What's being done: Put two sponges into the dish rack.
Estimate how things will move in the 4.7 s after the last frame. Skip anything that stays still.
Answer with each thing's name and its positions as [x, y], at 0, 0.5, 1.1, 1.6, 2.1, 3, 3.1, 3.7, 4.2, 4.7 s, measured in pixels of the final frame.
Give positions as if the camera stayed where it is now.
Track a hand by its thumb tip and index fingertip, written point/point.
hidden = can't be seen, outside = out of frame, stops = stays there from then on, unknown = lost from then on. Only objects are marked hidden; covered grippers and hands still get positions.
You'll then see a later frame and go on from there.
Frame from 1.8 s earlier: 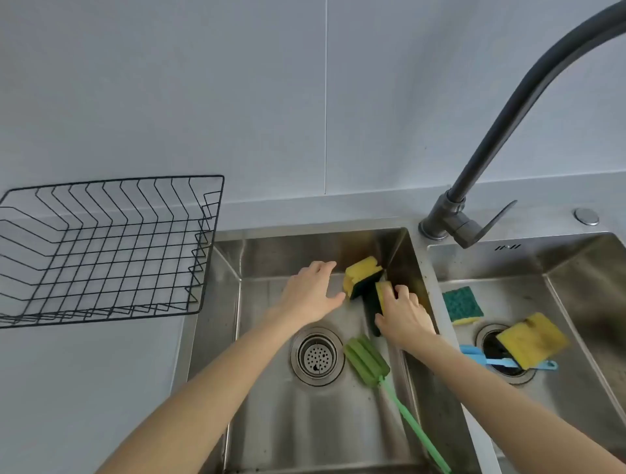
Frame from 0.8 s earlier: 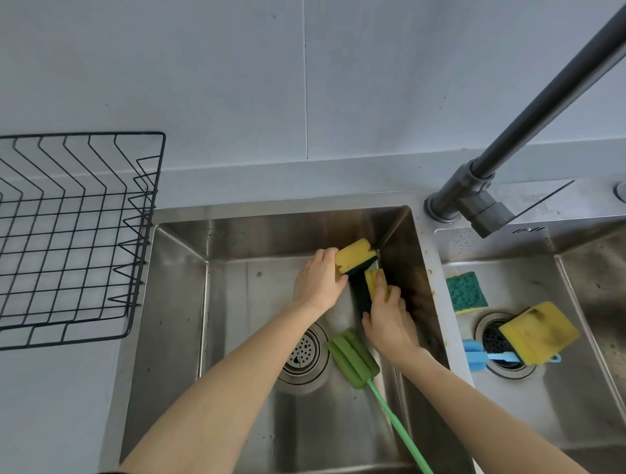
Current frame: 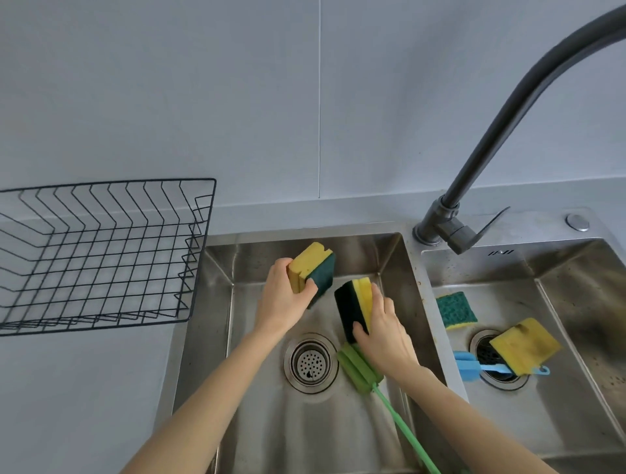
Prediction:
yellow and green sponge: [312, 272] [266, 271] [126, 294] [30, 279] [67, 254] [92, 260] [99, 256] [86, 266] [104, 247] [126, 230]
yellow and green sponge: [355, 307] [347, 296] [258, 289] [172, 261] [154, 238] [158, 244] [155, 244] [149, 241] [155, 230] [173, 230]
left hand: [310, 277]/[298, 262] [256, 255]/[241, 230] [88, 272]/[79, 254] outside [19, 229]/[34, 226] [56, 238]/[67, 238] [60, 239]/[67, 235] [89, 266]/[73, 235] [112, 265]/[113, 227] [132, 247]/[132, 212]
right hand: [353, 317]/[372, 276] [344, 309]/[366, 262] [255, 299]/[277, 263] [163, 262]/[197, 235] [142, 232]/[173, 213] [147, 243]/[170, 221] [139, 247]/[160, 217] [142, 273]/[128, 227] [152, 255]/[128, 227] [163, 250]/[155, 211]

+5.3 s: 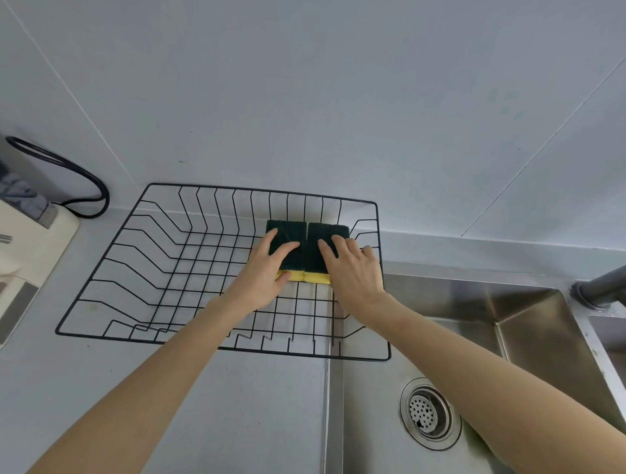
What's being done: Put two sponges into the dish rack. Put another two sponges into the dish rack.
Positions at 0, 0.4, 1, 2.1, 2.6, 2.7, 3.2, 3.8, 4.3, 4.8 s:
yellow sponge with mottled green pad: [602, 386] [602, 386] [602, 386] [602, 386] [602, 386] [602, 386] [602, 386] [602, 386] [602, 386] [613, 403]
left hand: [288, 269]/[296, 236] [291, 270]/[296, 235] [316, 271]/[307, 222] [595, 405]/[577, 312] outside outside outside outside outside/[595, 352] [620, 421]/[587, 375]
right hand: [336, 280]/[322, 231] [334, 281]/[323, 230] [347, 283]/[347, 235] [622, 416]/outside outside outside outside outside outside outside

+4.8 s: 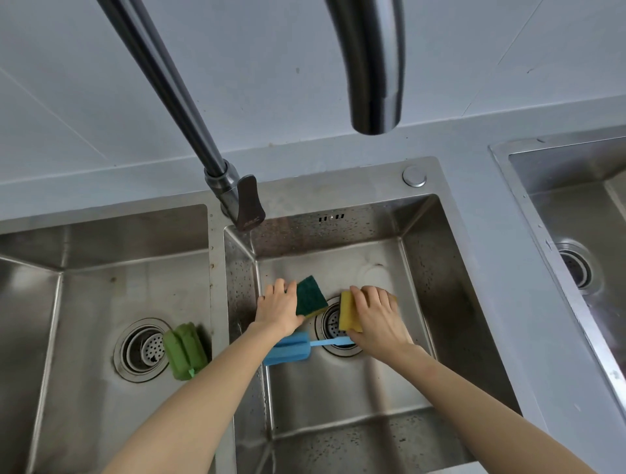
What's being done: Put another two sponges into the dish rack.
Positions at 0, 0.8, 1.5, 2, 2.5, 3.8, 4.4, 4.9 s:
yellow sponge with mottled green pad: [306, 298] [308, 315] [304, 320] [308, 314] [318, 304] outside outside outside
stained yellow and green sponge: [354, 311] [376, 314] [370, 323] [365, 325] [371, 309] [102, 347] outside outside
left hand: [305, 313]/[294, 277] [305, 318]/[295, 297] [300, 317]/[296, 303] [303, 309]/[294, 298] [309, 304]/[297, 291] outside outside outside
right hand: [344, 322]/[352, 278] [368, 339]/[395, 296] [359, 340]/[390, 320] [368, 331]/[383, 322] [381, 321]/[388, 310] [84, 378]/[112, 355] outside outside

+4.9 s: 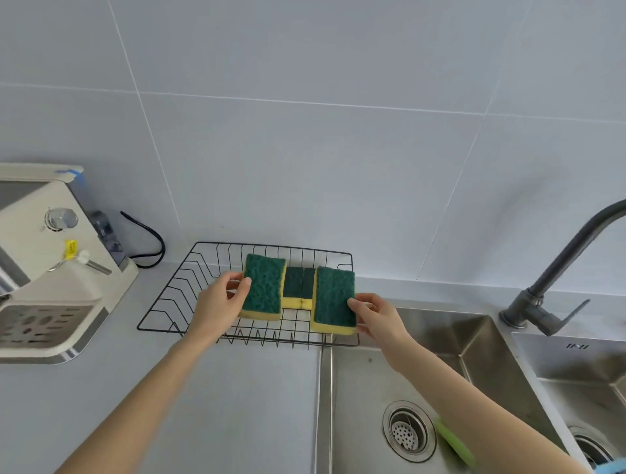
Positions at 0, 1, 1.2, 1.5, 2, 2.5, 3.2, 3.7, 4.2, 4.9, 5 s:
yellow sponge with mottled green pad: [263, 286] [198, 274] [199, 275] [203, 276] [206, 281] [222, 284] [226, 287] [231, 284] [232, 285] [227, 282] [227, 282]
stained yellow and green sponge: [334, 300] [248, 279] [246, 282] [247, 283] [251, 283] [258, 284] stops
left hand: [246, 275]/[242, 272] [180, 264]/[177, 264] [181, 266]/[178, 265] [185, 267]/[183, 265] [189, 271]/[188, 270] [205, 274]/[203, 274] [227, 299]/[217, 273] [233, 297]/[225, 271] [236, 297]/[227, 271] [269, 288]/[258, 258] [279, 288]/[270, 255]
right hand: [349, 301]/[348, 301] [255, 275]/[264, 272] [254, 280]/[262, 274] [248, 285]/[252, 267] [258, 302]/[236, 276] [264, 305]/[246, 276] [264, 305]/[248, 277] [267, 307]/[248, 277] [258, 307]/[247, 276] [285, 296]/[291, 262] [300, 297]/[307, 262]

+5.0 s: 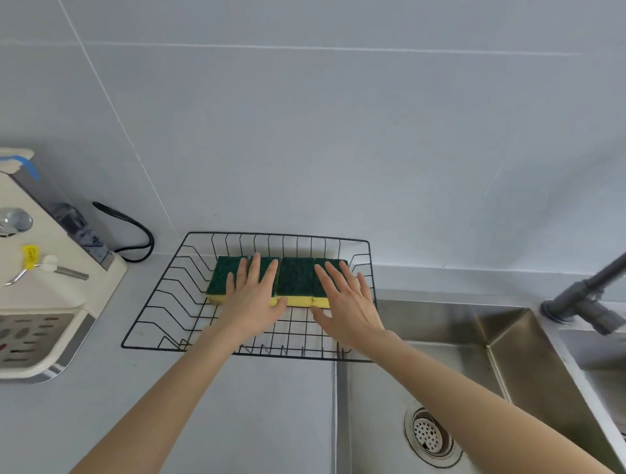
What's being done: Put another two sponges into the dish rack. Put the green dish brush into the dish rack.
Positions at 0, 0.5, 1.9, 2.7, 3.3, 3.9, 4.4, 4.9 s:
green dish brush: hidden [519, 470] [519, 470] [515, 455] [495, 416] [433, 366] [370, 301] [353, 308]
left hand: [286, 291]/[272, 251] [393, 322]/[384, 274] outside/[521, 446] [504, 464]/[500, 423] [477, 422]/[477, 384] [411, 381]/[407, 339] [350, 318]/[346, 285] [336, 321]/[333, 294]
right hand: [311, 301]/[317, 258] [431, 341]/[437, 291] outside/[548, 471] outside/[543, 472] [557, 447]/[533, 436] [500, 387]/[499, 384] [436, 295]/[436, 297] [408, 298]/[399, 296]

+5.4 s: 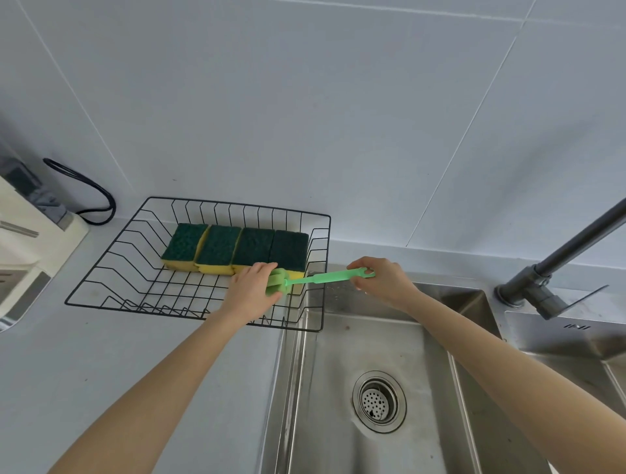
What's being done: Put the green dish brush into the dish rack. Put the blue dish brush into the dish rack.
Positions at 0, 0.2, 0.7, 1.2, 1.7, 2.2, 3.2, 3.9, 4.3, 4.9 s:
green dish brush: [303, 281] [303, 279] [307, 280] [280, 272] stops
blue dish brush: [579, 465] [579, 465] [579, 465] [579, 465] [579, 465] [579, 465] [580, 459] [596, 459] outside outside
left hand: [282, 291]/[276, 259] [284, 291]/[277, 259] [293, 287]/[286, 252] [376, 294]/[372, 255] [553, 384]/[549, 334] outside outside/[549, 429] outside/[565, 434] outside/[593, 426] [608, 456]/[581, 408]
right hand: [353, 275]/[346, 269] [354, 276]/[347, 267] [366, 285]/[367, 260] [456, 321]/[458, 282] [617, 415]/[609, 370] outside [579, 456]/[575, 453] [583, 440]/[591, 445] outside outside/[623, 391]

